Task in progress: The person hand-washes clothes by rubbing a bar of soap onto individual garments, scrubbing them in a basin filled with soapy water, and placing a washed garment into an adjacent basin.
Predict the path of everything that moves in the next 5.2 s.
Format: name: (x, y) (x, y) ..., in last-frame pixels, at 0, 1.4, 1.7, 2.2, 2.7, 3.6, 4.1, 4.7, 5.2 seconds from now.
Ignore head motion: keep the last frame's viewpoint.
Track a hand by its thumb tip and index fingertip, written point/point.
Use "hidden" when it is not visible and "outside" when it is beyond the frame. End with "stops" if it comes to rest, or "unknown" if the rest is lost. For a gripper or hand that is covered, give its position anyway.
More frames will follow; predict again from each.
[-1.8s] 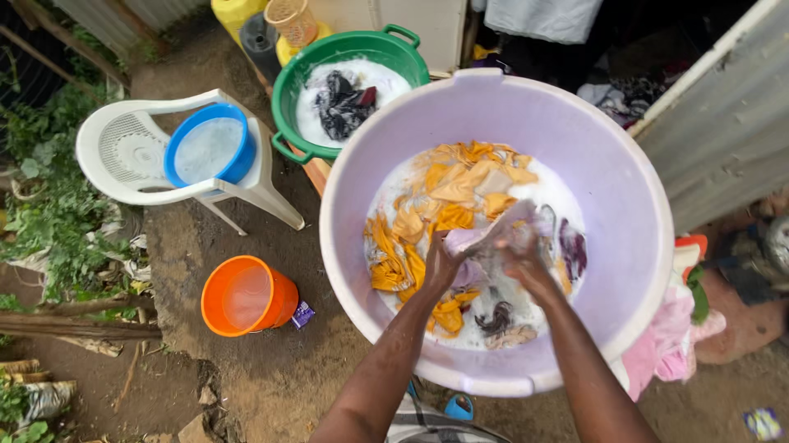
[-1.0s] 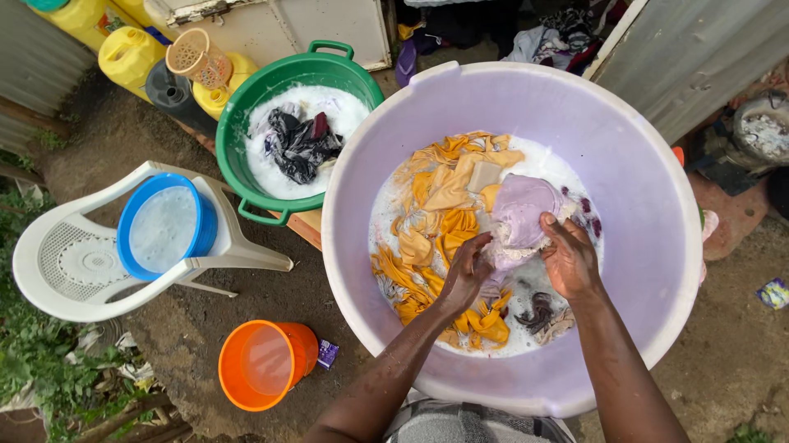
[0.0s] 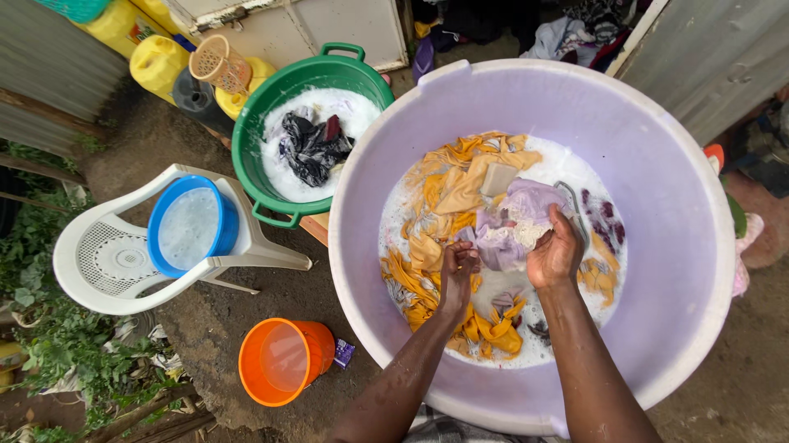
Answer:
lilac lace-trimmed garment: (515, 221) (497, 236) (496, 231) (512, 207) (475, 217) (459, 226) (476, 252) (458, 228) (480, 229)
beige bar of soap: (498, 180) (498, 180) (498, 180) (498, 180) (498, 180) (498, 180) (495, 176) (434, 192) (473, 215)
left hand: (474, 249)/(474, 244) (479, 251)/(475, 237) (478, 253)/(478, 252) (430, 232)/(435, 227) (446, 228)/(461, 225) (476, 250)/(466, 247) (459, 236)/(473, 245) (467, 218)/(478, 235) (454, 216)/(470, 212)
right hand: (545, 207)/(540, 201) (516, 253)/(542, 240) (506, 248)/(533, 242) (527, 237)/(529, 228) (490, 243)/(505, 232) (489, 236)/(496, 226) (491, 200)/(517, 179) (437, 235)/(439, 213) (468, 224)/(491, 204)

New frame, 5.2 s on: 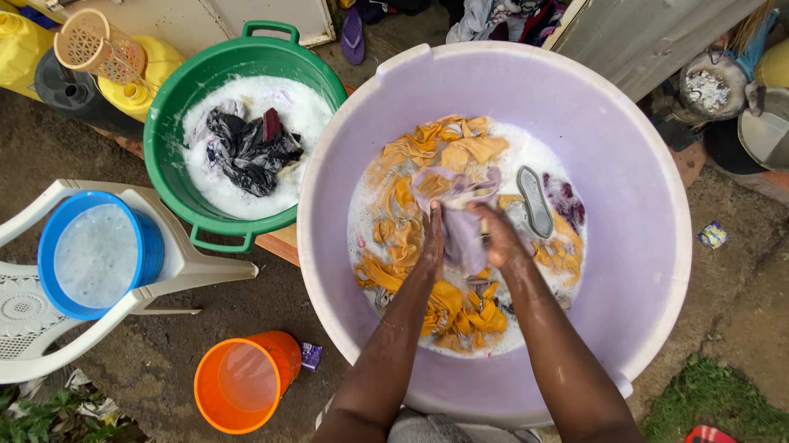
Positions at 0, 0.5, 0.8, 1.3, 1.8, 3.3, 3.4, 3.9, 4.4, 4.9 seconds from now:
lilac lace-trimmed garment: (460, 224) (461, 224) (447, 205) (448, 203) (463, 221) (460, 221) (458, 208) (450, 223) (485, 250) (487, 213)
beige bar of soap: (483, 229) (423, 249) (458, 222) (450, 228) (488, 202) (484, 207) (452, 232) (466, 205) (510, 213) (521, 215)
left hand: (434, 214)/(445, 206) (442, 230)/(466, 218) (450, 217)/(466, 214) (446, 212)/(470, 212) (449, 218)/(472, 218) (448, 222)/(455, 217) (436, 217)/(452, 216) (440, 214)/(458, 211) (454, 217)/(467, 214) (463, 232)/(443, 223)
right hand: (457, 226)/(475, 200) (419, 249)/(430, 225) (453, 222)/(464, 201) (448, 227)/(460, 203) (471, 200)/(482, 189) (471, 213)/(477, 200) (451, 236)/(454, 217) (452, 214)/(461, 191) (538, 226)/(499, 209) (495, 237)/(502, 201)

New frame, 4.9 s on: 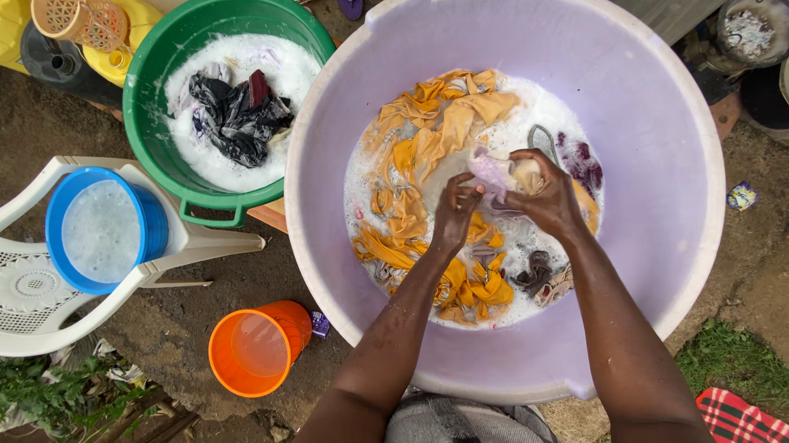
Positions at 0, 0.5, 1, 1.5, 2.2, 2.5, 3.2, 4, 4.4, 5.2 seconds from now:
lilac lace-trimmed garment: (493, 176) (440, 195) (460, 192) (447, 229) (465, 216) (500, 213) (494, 228) (478, 238) (480, 220) (472, 216)
beige bar of soap: (528, 176) (478, 244) (444, 208) (477, 183) (514, 172) (526, 169) stops
left hand: (468, 197)/(448, 188) (431, 170)/(434, 161) (447, 190)/(456, 180) (453, 194)/(463, 183) (458, 196)/(464, 189) (454, 209)/(463, 195) (468, 217)/(467, 196) (449, 201)/(452, 199) (479, 197)/(484, 196) (453, 197)/(456, 197)
right hand: (501, 201)/(509, 161) (473, 262)/(449, 234) (438, 231)/(433, 210) (460, 204)/(459, 178) (482, 234)/(488, 202) (526, 206)/(534, 184) (512, 234)/(513, 204) (464, 205)/(466, 183) (460, 205)/(466, 180) (477, 177)/(485, 169)

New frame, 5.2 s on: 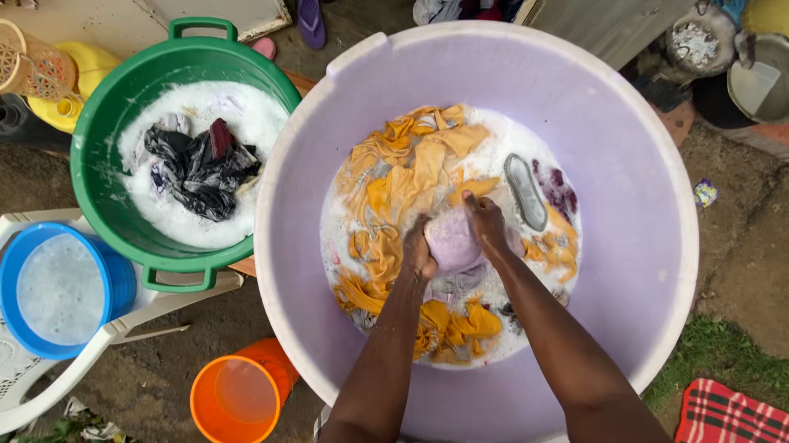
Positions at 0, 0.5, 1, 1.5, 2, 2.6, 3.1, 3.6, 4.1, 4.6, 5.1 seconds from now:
lilac lace-trimmed garment: (452, 241) (450, 263) (445, 248) (477, 239) (459, 246) (463, 253) (455, 241) (446, 256) (454, 255) (470, 257) (435, 242)
left hand: (432, 222)/(435, 220) (452, 228)/(460, 228) (457, 218)/(471, 219) (452, 205)/(474, 202) (438, 219)/(436, 230) (451, 210)/(470, 219) (458, 217)/(475, 225) (406, 208)/(407, 211) (436, 225)/(456, 238) (440, 216)/(457, 226) (449, 208)/(460, 218)
right hand: (455, 204)/(463, 193) (421, 242)/(427, 231) (436, 232)/(446, 217) (521, 179)/(502, 200) (458, 223)/(466, 209) (446, 232)/(445, 224) (459, 209)/(461, 221) (443, 238)/(455, 215) (452, 303)/(453, 277) (478, 230)/(474, 224) (441, 245)/(450, 220)

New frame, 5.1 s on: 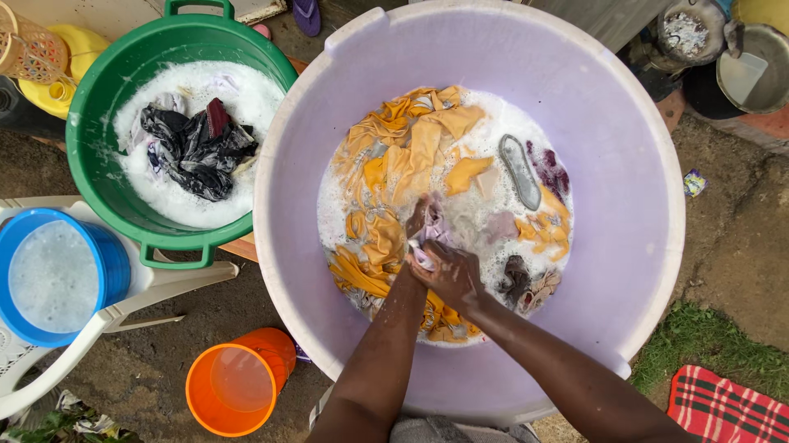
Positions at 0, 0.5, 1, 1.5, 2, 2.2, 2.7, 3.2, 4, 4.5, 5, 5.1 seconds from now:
lilac lace-trimmed garment: (429, 236) (438, 245) (446, 218) (462, 228) (462, 225) (432, 221) (462, 248) (441, 231) (457, 272) (434, 234) (438, 257) (435, 264)
left hand: (443, 204)/(454, 215) (427, 211)/(423, 220) (430, 205)/(432, 214) (441, 205)/(451, 203) (449, 205)/(451, 202) (448, 208)/(449, 209) (464, 218)/(468, 220) (456, 224)/(459, 227) (453, 227)/(458, 231) (446, 217)/(452, 221) (423, 221)/(426, 226) (423, 222)/(426, 228)
right hand: (435, 237)/(443, 213) (462, 204)/(462, 209) (456, 201)/(461, 192) (496, 177)/(462, 193) (472, 196)/(477, 187) (433, 224)/(444, 210) (429, 235)/(428, 236) (447, 215)/(444, 220) (424, 228)/(418, 236) (444, 214)/(443, 220) (450, 218)/(448, 223) (439, 218)/(439, 220)

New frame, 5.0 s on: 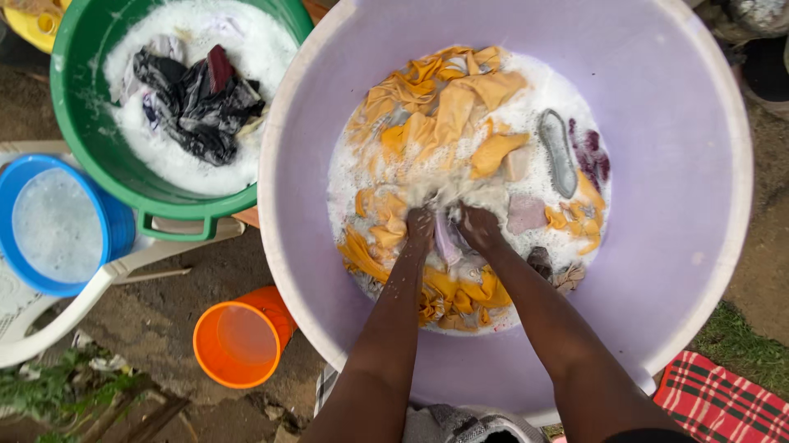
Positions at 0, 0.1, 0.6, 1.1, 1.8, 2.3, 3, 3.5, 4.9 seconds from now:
lilac lace-trimmed garment: (446, 239) (443, 246) (449, 204) (460, 241) (468, 254) (453, 203) (442, 206) (477, 197) (430, 218)
left hand: (432, 200)/(436, 204) (432, 201)/(435, 206) (456, 195)/(464, 200) (439, 199)/(446, 204) (448, 201)/(458, 207) (420, 194)/(427, 200) (438, 213)/(440, 190) (450, 205)/(443, 191) (447, 206)/(445, 201)
right hand: (461, 199)/(459, 203) (450, 199)/(450, 200) (426, 211)/(428, 221) (455, 176)/(453, 177) (454, 196)/(455, 187) (463, 182)/(472, 174) (457, 237)/(456, 232) (491, 187)/(497, 157) (423, 243)/(425, 225)

